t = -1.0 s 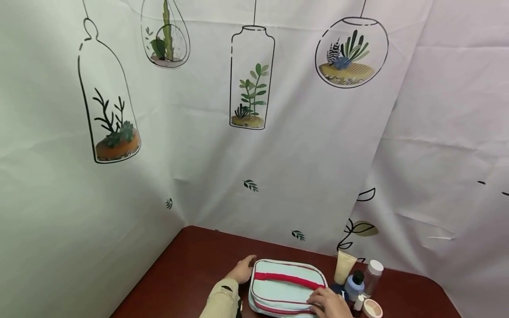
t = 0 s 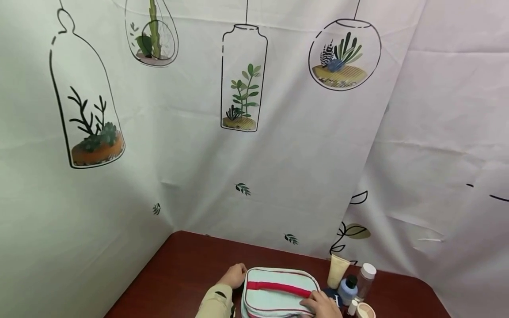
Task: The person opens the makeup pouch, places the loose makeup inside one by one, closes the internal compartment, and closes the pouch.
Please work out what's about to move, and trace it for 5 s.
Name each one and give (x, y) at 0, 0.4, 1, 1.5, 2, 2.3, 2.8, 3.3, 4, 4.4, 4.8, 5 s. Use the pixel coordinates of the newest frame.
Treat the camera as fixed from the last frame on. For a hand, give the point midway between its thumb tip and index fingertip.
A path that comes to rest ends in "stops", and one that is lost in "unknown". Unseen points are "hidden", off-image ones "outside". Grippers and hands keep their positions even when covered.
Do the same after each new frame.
left hand: (243, 277) (241, 274) (238, 277) (238, 290) (245, 301) (242, 302) (242, 301) (244, 297) (252, 299) (263, 302) (268, 314) (267, 315)
right hand: outside (299, 314) (299, 308) (300, 305) (298, 302) (301, 307) (309, 306) (306, 306) (301, 308) (292, 310) (286, 316) (292, 312)

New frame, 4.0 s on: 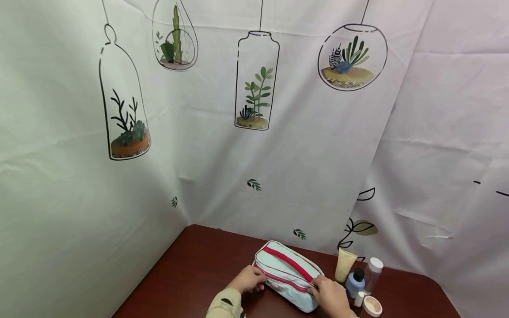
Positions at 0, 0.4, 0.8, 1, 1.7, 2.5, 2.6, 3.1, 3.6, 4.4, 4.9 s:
left hand: (262, 287) (273, 290) (278, 301) (276, 301) (269, 289) (266, 286) (265, 286) (273, 309) (266, 309) (263, 289) (270, 292)
right hand: (309, 297) (300, 298) (294, 303) (300, 300) (295, 305) (294, 297) (294, 297) (291, 298) (308, 309) (301, 293) (297, 288)

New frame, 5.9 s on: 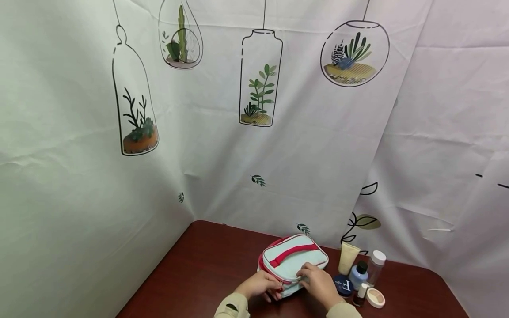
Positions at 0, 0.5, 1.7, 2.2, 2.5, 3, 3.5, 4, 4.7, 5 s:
light blue makeup pouch with red trim: (292, 263) (290, 263) (291, 270) (290, 268) (290, 271) (293, 273) (297, 273) stops
small brown bottle with white cap: (360, 294) (360, 294) (360, 294) (360, 294) (360, 294) (360, 294) (360, 294) (360, 294) (356, 284) (318, 253)
left hand: (280, 294) (286, 295) (274, 299) (259, 265) (253, 263) (255, 248) (266, 236) (269, 240) (271, 239) (273, 238)

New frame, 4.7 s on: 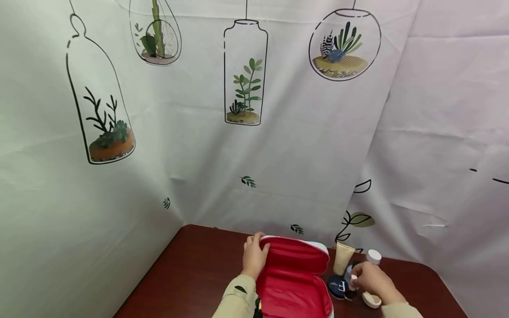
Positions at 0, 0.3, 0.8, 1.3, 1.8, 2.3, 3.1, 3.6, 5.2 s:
small brown bottle with white cap: (352, 287) (312, 256) (291, 245) (288, 248) (286, 247) (279, 250) (268, 251) hidden hidden
round peach and white compact: (371, 299) (371, 299) (371, 299) (371, 299) (371, 299) (371, 299) (371, 299) (371, 299) (379, 285)
right hand: (351, 288) (315, 258) (292, 247) (287, 249) (287, 247) (278, 252) (269, 259) (276, 261) (379, 289)

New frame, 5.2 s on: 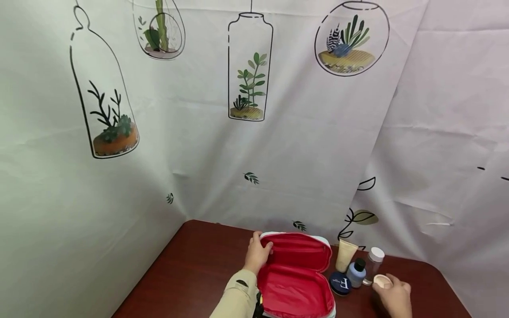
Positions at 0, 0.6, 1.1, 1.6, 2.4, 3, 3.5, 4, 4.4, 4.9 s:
round peach and white compact: (383, 283) (382, 245) (313, 238) (289, 247) (287, 257) stops
round dark blue jar: (340, 284) (340, 284) (340, 284) (340, 284) (340, 284) (340, 284) (335, 285) (331, 274) (328, 265) (292, 242)
right hand: (382, 286) (380, 243) (313, 239) (287, 251) (286, 265) (323, 263) (336, 291) unknown

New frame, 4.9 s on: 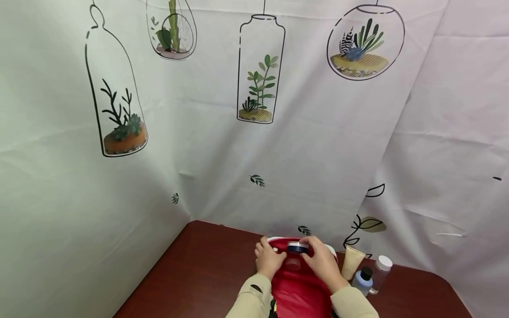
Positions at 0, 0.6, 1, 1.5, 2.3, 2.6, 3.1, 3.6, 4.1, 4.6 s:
round dark blue jar: (298, 247) (305, 256) (307, 261) (308, 264) (313, 270) (313, 270) (313, 270) hidden hidden hidden
left hand: (273, 249) (271, 249) (269, 248) (269, 249) (269, 250) (267, 252) (278, 248) (327, 281) (332, 275) (330, 271)
right hand: (299, 252) (305, 257) (309, 266) (311, 265) (332, 265) stops

